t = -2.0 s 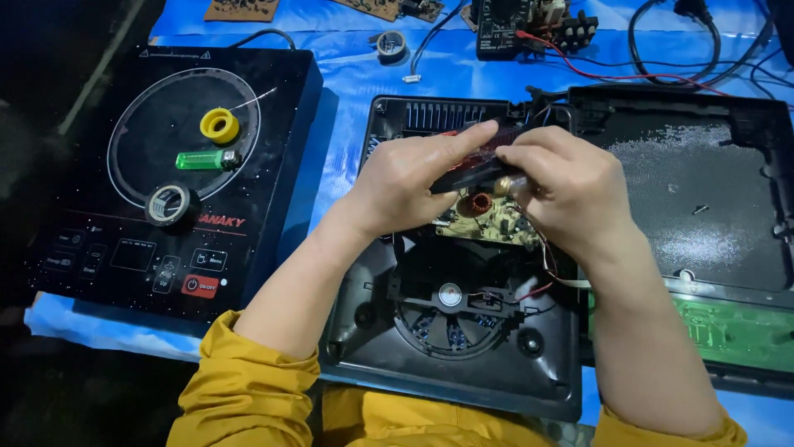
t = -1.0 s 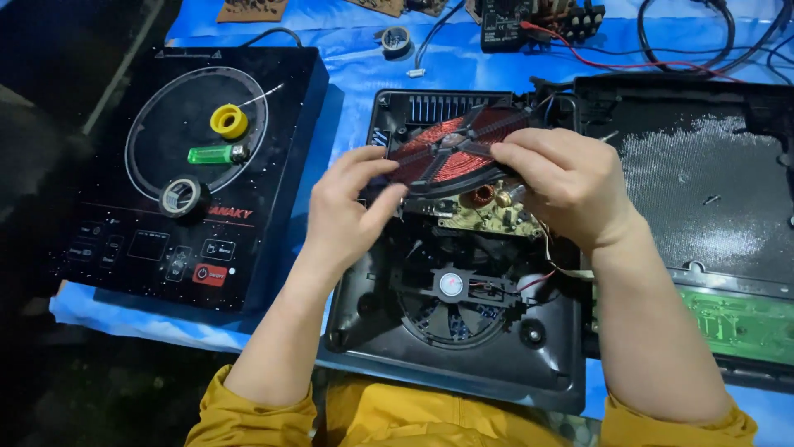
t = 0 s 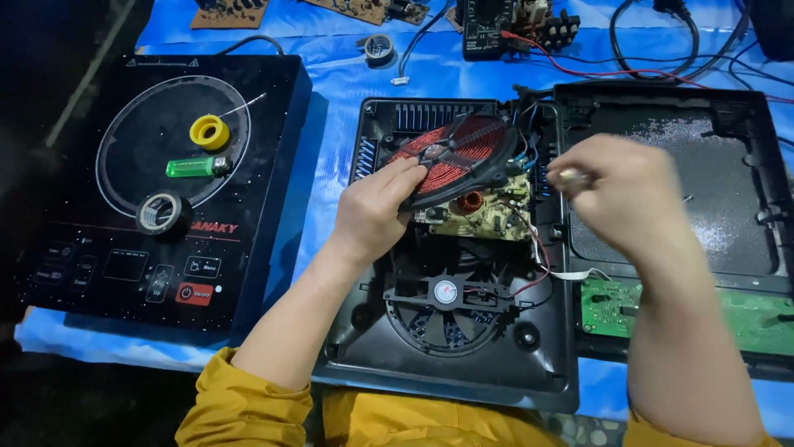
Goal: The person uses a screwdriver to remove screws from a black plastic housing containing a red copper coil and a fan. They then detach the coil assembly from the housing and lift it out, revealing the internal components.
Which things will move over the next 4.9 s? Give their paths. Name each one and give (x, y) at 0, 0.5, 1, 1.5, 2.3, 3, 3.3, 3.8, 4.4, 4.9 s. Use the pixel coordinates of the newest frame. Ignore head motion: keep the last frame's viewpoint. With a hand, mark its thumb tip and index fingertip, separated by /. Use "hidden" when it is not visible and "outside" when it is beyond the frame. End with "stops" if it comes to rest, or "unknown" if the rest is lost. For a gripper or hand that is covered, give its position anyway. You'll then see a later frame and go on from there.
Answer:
red copper coil assembly: (449, 158) (442, 158) (442, 160) (438, 162) stops
right hand: (576, 174)/(552, 171) (521, 200)/(521, 197) (515, 187)/(522, 179) (488, 196)/(514, 201) (506, 193)/(526, 201) (502, 199)/(524, 210) (506, 199)/(525, 207) (511, 196)/(525, 210) (505, 201)/(529, 212) (523, 196)/(533, 208)

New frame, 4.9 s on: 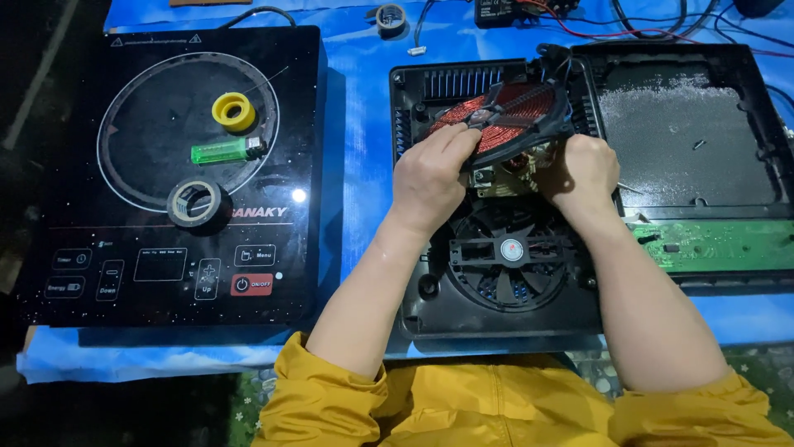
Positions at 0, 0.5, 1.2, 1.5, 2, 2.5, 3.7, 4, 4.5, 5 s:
red copper coil assembly: (493, 123) (495, 120) (493, 142) (496, 132) (496, 125) (511, 129) (503, 128) stops
screwdriver with brass cap: hidden hidden (595, 156) (571, 145) (565, 135) (563, 144) (562, 138) stops
left hand: (460, 150)/(478, 133) (459, 149)/(479, 133) (452, 180)/(487, 147) (458, 172)/(480, 136) (549, 218)/(558, 213) (527, 189)/(519, 175) (523, 179)/(514, 186) (515, 190)/(511, 196) (538, 182)/(530, 188) (535, 176)/(524, 188)
right hand: (559, 155)/(567, 166) (549, 161)/(559, 167) (588, 176)/(580, 163) (556, 150)/(559, 124) (557, 114)/(552, 105) (550, 123)/(550, 113) (546, 122)/(552, 112) stops

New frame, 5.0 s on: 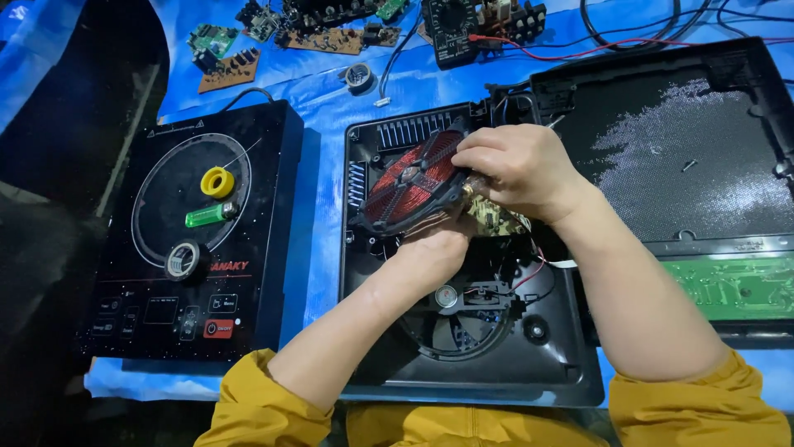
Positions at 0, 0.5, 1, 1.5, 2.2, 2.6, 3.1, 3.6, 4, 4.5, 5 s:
screwdriver with brass cap: (475, 184) (472, 184) (468, 182) (465, 184) (469, 184) (468, 180) (474, 173) (480, 169) (507, 183) (531, 191) (547, 193)
left hand: (470, 219)/(466, 230) (477, 223)/(473, 221) (480, 211)/(466, 219) (472, 214)/(457, 214) (458, 225)/(455, 223) (466, 263)/(446, 242) (466, 256)/(476, 238) (484, 204)/(496, 193) (485, 191)/(497, 187) (479, 188)/(487, 191) (497, 193)/(493, 197)
right hand: (459, 173)/(458, 162) (459, 172)/(458, 161) (456, 170)/(459, 162) (457, 169)/(464, 165) (460, 168)/(465, 166) (463, 175)/(460, 161) (468, 166)/(457, 154) (478, 159)/(459, 150) (514, 193)/(504, 184) (522, 202)/(512, 192) (529, 198)/(522, 189)

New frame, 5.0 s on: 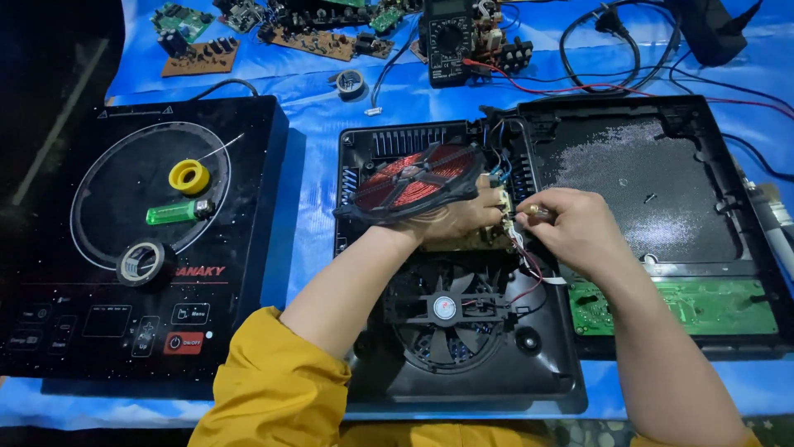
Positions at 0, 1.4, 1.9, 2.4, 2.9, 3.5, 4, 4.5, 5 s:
screwdriver with brass cap: (541, 214) (547, 216) (547, 217) (542, 218) (530, 225) (531, 224) (603, 206) (609, 202) (616, 201)
left hand: (491, 211)/(485, 214) (482, 199)/(477, 211) (482, 194)/(483, 196) (496, 213)/(483, 210) (508, 217)/(506, 220) (505, 207)/(511, 215) (525, 216)/(532, 214) (539, 232)/(540, 236) (540, 221)/(574, 215)
right hand: (523, 218)/(518, 208) (527, 220)/(524, 212) (529, 220)/(523, 210) (528, 223)/(521, 211) (521, 225)/(516, 217) (530, 231)/(527, 217) (583, 212)/(581, 195) (583, 206)/(585, 190) (588, 200)/(590, 185)

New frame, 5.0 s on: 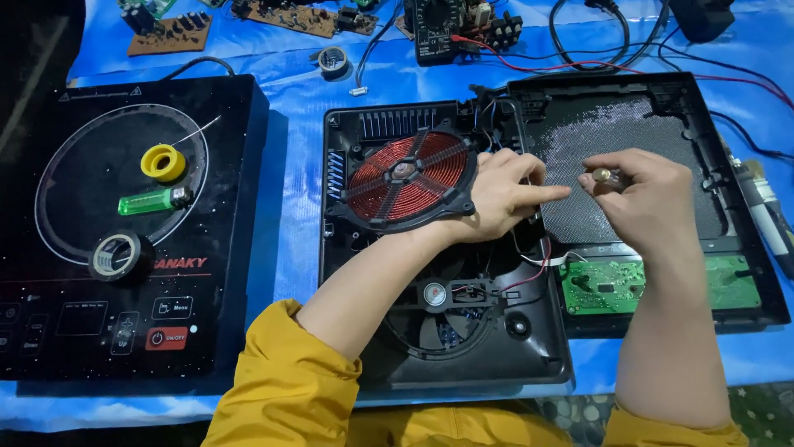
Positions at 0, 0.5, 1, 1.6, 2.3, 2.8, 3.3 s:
red copper coil assembly: (406, 178) (403, 175) (404, 164) (399, 144) (377, 102) (365, 109) (365, 105)
screwdriver with brass cap: (610, 179) (569, 202) (463, 201) (466, 142) (532, 58) (525, 94) (532, 141)
left hand: (533, 201)/(567, 193) (540, 206)/(534, 205) (530, 232)/(525, 216) (393, 191)/(373, 143) (356, 141)/(352, 118) (344, 144)/(339, 123) (348, 144)/(338, 123)
right hand: (582, 178)/(584, 163) (540, 193)/(544, 186) (435, 203)/(453, 174) (439, 137)/(446, 124) (482, 72)/(490, 45) (508, 105)/(509, 93) (509, 152)/(524, 156)

